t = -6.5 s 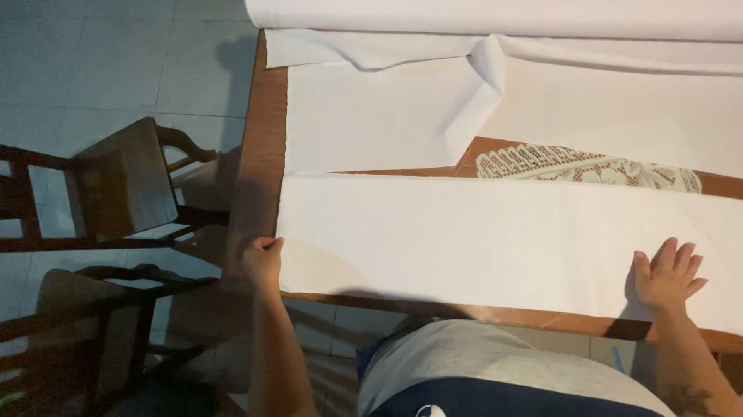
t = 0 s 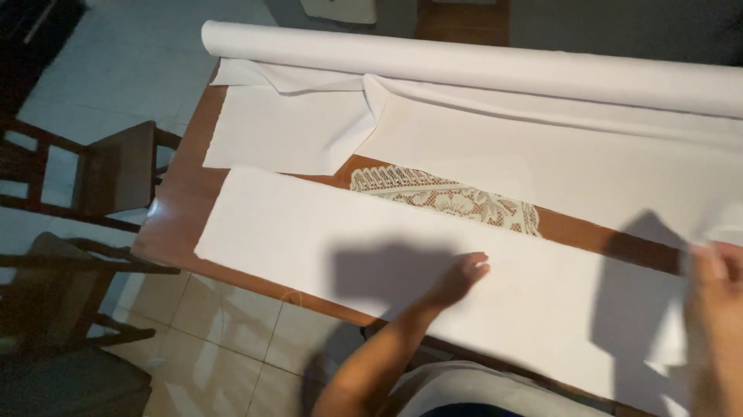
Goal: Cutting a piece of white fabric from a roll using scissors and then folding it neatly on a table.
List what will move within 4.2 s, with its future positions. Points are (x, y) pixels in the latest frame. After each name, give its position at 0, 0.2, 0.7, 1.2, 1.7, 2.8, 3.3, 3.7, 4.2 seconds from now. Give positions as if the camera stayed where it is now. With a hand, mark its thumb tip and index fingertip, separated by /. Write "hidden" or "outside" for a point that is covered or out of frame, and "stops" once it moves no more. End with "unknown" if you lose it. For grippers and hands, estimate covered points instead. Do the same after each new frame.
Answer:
cut strip of white fabric: hidden (438, 270) (410, 263) (355, 245) (377, 253) (447, 280) (435, 278) stops
left hand: (486, 269)/(484, 259) (380, 225)/(406, 232) (365, 241)/(361, 237) (236, 200)/(243, 201) (256, 207)/(265, 208) (283, 249)/(280, 257) (276, 242)/(275, 249) (275, 240)/(274, 248) (286, 224)/(283, 228)

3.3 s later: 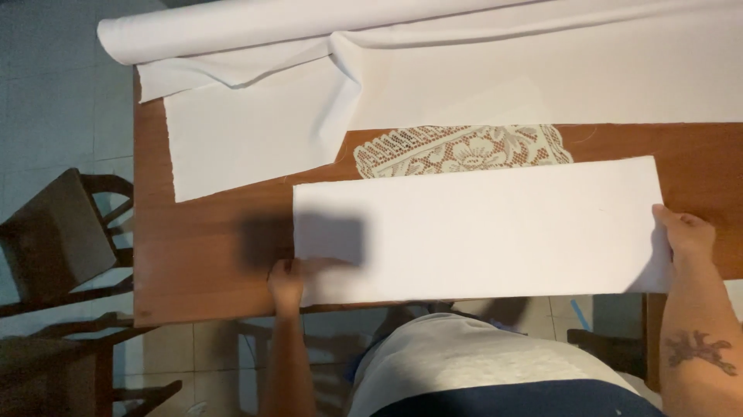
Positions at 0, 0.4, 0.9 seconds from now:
left hand: (297, 258)/(297, 264) (294, 256)/(295, 263) (298, 234)/(296, 240)
right hand: (656, 208)/(664, 221) (658, 208)/(657, 224) (659, 195)/(655, 208)

